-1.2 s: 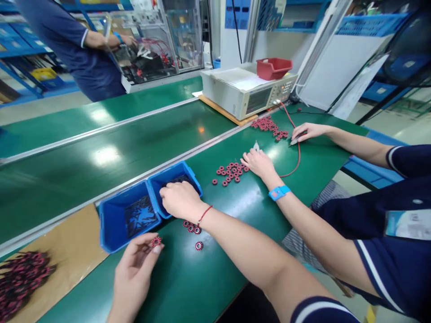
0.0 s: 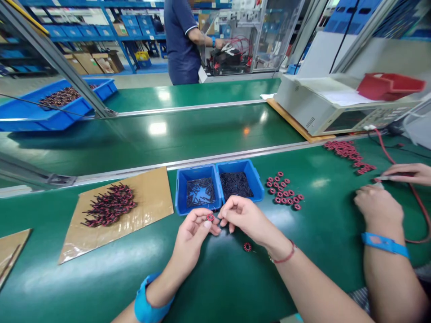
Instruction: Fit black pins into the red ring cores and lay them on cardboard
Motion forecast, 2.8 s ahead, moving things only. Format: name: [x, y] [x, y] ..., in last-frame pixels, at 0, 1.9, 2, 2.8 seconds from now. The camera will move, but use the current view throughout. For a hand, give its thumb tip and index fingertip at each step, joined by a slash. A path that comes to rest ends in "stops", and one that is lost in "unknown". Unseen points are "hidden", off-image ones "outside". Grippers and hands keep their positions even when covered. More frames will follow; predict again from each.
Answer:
red ring core: [210, 218] [207, 215] [209, 216] [215, 227]
left hand: [212, 219]/[212, 214] [211, 220]/[203, 211] [213, 219]/[205, 211] [211, 222]/[216, 228]
right hand: [219, 214]/[223, 215] [215, 214]/[218, 219] [221, 210]/[223, 213] [217, 222]/[220, 227]

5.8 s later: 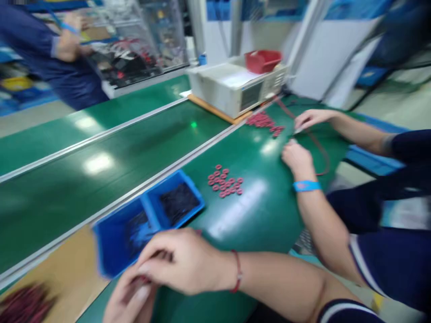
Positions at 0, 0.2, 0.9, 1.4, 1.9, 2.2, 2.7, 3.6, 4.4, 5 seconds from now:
red ring core: [143, 281] [149, 276] [137, 291] [136, 292] [138, 285] [141, 284] [139, 285] [123, 295] [137, 290] [139, 287]
black pin: hidden hidden [155, 271] [157, 268] [152, 261] [151, 262] [151, 263] hidden [144, 275] [144, 276]
left hand: [152, 282]/[154, 271] [152, 281]/[154, 268] [142, 295]/[150, 279] [141, 297]/[149, 278] [144, 287]/[146, 273] [148, 286]/[150, 272] [146, 287]/[149, 271] [122, 298]/[137, 271] [142, 294]/[139, 269] [146, 289]/[140, 268]
right hand: [138, 272]/[138, 274] [152, 254]/[149, 260] [158, 257]/[158, 255] [161, 260]/[159, 258] [159, 258]/[153, 253] [158, 262]/[153, 264] [157, 264]/[150, 261] [159, 265]/[132, 281] [154, 271]/[147, 280] [153, 273]/[144, 279]

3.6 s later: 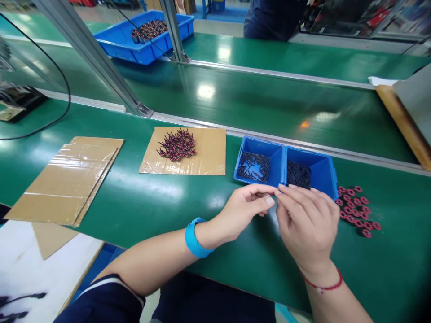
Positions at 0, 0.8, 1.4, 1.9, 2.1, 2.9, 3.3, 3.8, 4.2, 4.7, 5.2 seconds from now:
red ring core: [267, 196] [272, 203] [271, 202] [271, 202] [270, 200] [268, 197] [267, 198] [275, 201] [274, 204] [275, 208] [281, 228]
left hand: [279, 201]/[279, 193] [284, 211]/[276, 192] [280, 210]/[276, 192] [280, 209]/[274, 195] [280, 206]/[271, 194] [279, 205]/[269, 194] [277, 205]/[267, 195] [280, 201]/[274, 199] [277, 196]/[276, 207] [279, 201]/[280, 213] [283, 228]/[281, 227]
right hand: [280, 203]/[273, 195] [281, 203]/[279, 204] [279, 204]/[277, 202] [278, 202]/[276, 204] [286, 202]/[285, 194] [276, 197]/[274, 199] [287, 202]/[285, 207] [286, 199]/[283, 206] [281, 202]/[275, 203] [291, 176]/[284, 176] [252, 169]/[255, 169]

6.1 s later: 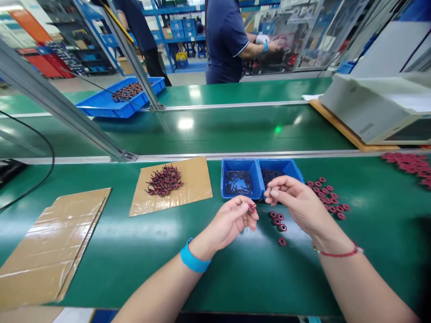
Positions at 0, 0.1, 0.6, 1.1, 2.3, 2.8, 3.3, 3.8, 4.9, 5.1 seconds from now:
red ring core: [251, 208] [252, 209] [255, 211] [257, 212] hidden hidden [244, 205] [249, 200] [229, 188] [230, 188]
left hand: [250, 203]/[252, 207] [252, 204]/[254, 209] [253, 206]/[256, 211] [259, 213]/[262, 209] unknown
right hand: [267, 191]/[268, 188] [267, 194]/[267, 191] [270, 199]/[269, 200] [256, 180]/[250, 178] [256, 185]/[249, 188] [254, 198]/[248, 201] [269, 203]/[265, 198] [290, 179]/[286, 177] [240, 171]/[242, 175] [244, 173]/[243, 175]

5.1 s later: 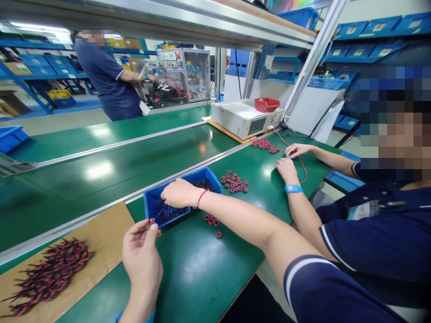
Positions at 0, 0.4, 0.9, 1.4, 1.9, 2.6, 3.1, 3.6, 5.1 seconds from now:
red ring core: [152, 222] [154, 220] [160, 224] [159, 222] [165, 220] [164, 221] [159, 223] [161, 221] hidden
black pin: hidden [160, 213] [174, 221] [172, 217] [170, 213] [170, 215] [163, 218] [168, 217] hidden
left hand: [157, 222]/[146, 222] [159, 221]/[149, 222] [166, 225]/[164, 221] [166, 225]/[161, 219] [171, 222]/[170, 218] [171, 223]/[170, 218] [168, 222]/[163, 222] [170, 222]/[165, 223] [138, 230]/[137, 224]
right hand: [166, 199]/[168, 201] [169, 208]/[169, 210] [177, 220]/[180, 232] [164, 219]/[164, 224] [172, 204]/[173, 205] [172, 207]/[173, 212] [172, 207]/[175, 207] [171, 210]/[173, 211] [196, 194]/[196, 198]

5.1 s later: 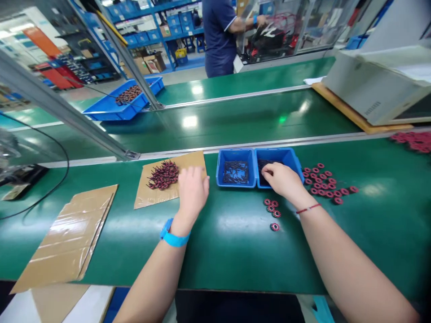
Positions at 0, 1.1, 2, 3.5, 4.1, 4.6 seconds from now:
red ring core: [275, 227] [235, 190] [237, 191] [235, 188] [233, 186] [233, 184]
black pin: hidden [244, 187] [244, 187] [239, 185] [238, 183] [236, 181]
left hand: [207, 178]/[207, 173] [240, 191]/[239, 189] [241, 191]/[243, 193] [240, 190]/[240, 180] [239, 190]/[235, 186] [236, 186]/[236, 184]
right hand: [265, 172]/[262, 176] [248, 175]/[248, 175] [244, 181]/[245, 185] [242, 184]/[238, 183] [240, 182]/[241, 187] [247, 179]/[245, 177]

